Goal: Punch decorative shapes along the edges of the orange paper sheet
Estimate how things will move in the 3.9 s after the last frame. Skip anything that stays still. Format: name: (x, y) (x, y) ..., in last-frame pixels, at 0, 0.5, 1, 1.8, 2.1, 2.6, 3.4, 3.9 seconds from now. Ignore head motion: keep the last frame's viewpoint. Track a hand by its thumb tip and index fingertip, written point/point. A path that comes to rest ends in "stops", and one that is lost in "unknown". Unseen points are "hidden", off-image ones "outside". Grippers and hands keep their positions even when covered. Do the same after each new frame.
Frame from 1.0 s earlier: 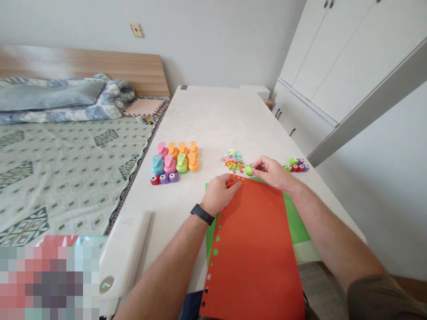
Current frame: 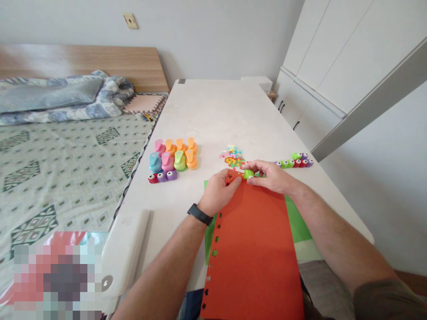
small lime green craft punch: (248, 175) (249, 176) (250, 177) (248, 179) (247, 180) (247, 178) (252, 162) (249, 163)
left hand: (241, 178)/(237, 183) (243, 178)/(237, 184) (244, 179)/(238, 184) (252, 188)/(245, 181) (251, 188)/(245, 183) (249, 187)/(243, 182) (242, 183)/(240, 184) (242, 184)/(241, 184)
right hand: (248, 182)/(243, 169) (248, 184)/(245, 173) (248, 186)/(246, 177) (246, 186)/(245, 180) (246, 186)/(244, 181) (245, 187)/(243, 179) (255, 157)/(248, 164) (250, 158)/(247, 162)

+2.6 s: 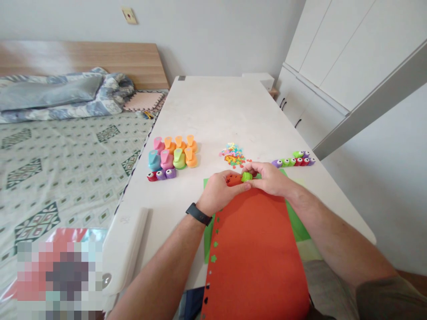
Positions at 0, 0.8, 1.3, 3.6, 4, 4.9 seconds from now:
orange paper sheet: (254, 244) (253, 244) (254, 244) hidden (248, 250) (250, 248)
small lime green craft punch: (247, 177) (252, 160) (249, 161) (177, 172) stops
left hand: (249, 186)/(243, 180) (241, 181)/(240, 182) (242, 182)/(241, 183) unknown
right hand: (244, 185)/(242, 178) (255, 155)/(248, 162) (250, 156)/(247, 160) (173, 175)/(175, 169) (202, 154)/(205, 149) (299, 154)/(299, 153)

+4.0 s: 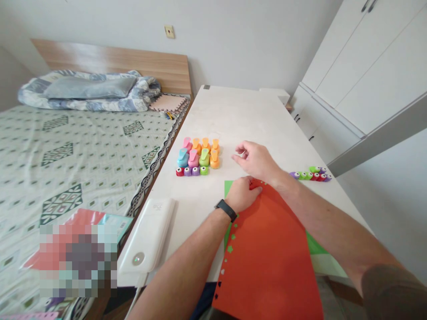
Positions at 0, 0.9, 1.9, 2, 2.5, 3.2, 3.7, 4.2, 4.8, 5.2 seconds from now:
orange paper sheet: (267, 252) (269, 250) (271, 245) stops
small lime green craft punch: (314, 169) (313, 169) (273, 174) (274, 174) (273, 176) (273, 181) stops
right hand: (233, 156)/(235, 152) (315, 168)/(315, 167) (273, 178)/(275, 174) (275, 177)/(276, 173) (274, 180)/(275, 174) (271, 188)/(266, 177) (272, 187)/(265, 177) (272, 188)/(267, 179) stops

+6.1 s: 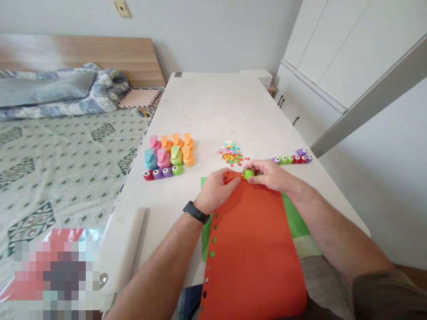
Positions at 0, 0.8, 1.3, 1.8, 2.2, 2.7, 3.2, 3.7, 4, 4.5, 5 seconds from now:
small lime green craft punch: (248, 174) (248, 175) (247, 175) (248, 175) (247, 176) (246, 178) (244, 179) (245, 177) (245, 171) (250, 160) (246, 157)
left hand: (242, 178)/(239, 180) (241, 178)/(238, 179) (241, 178)/(238, 178) (241, 179)/(239, 179) (242, 179)/(239, 178) (249, 186)/(240, 178) (249, 186)/(242, 182) (248, 186)/(242, 179) (244, 183)/(240, 179) (238, 181)/(238, 179) (238, 180)/(238, 179)
right hand: (247, 182)/(244, 175) (246, 182)/(243, 174) (246, 181)/(242, 175) (247, 182)/(244, 176) (246, 183)/(242, 176) (246, 184)/(241, 178) (245, 185)/(240, 179) (246, 185)/(242, 178) (244, 179)/(240, 170) (253, 155)/(247, 157) (247, 152)/(245, 157)

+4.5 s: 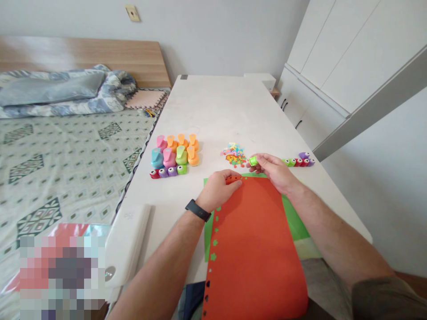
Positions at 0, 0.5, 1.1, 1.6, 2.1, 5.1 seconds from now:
small lime green craft punch: (254, 161) (250, 159) (245, 155) (246, 154) (245, 153) (189, 168)
right hand: (257, 156)/(251, 159) (251, 153)/(248, 158) (242, 149)/(243, 155) (245, 148)/(245, 155) (243, 147)/(245, 154) (188, 171)/(191, 166)

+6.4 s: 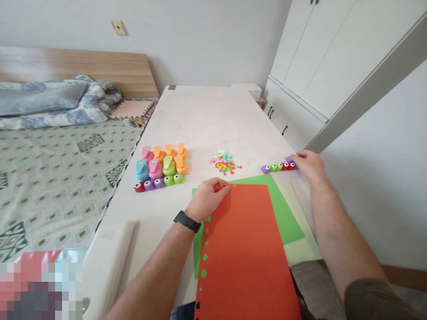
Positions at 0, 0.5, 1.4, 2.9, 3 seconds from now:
small purple craft punch: (290, 160) (292, 154) (243, 174) (242, 178) (242, 177)
right hand: (293, 156)/(297, 154) (292, 152)/(294, 152) (245, 176)/(249, 173) (241, 184)/(240, 174) (241, 185)/(240, 174)

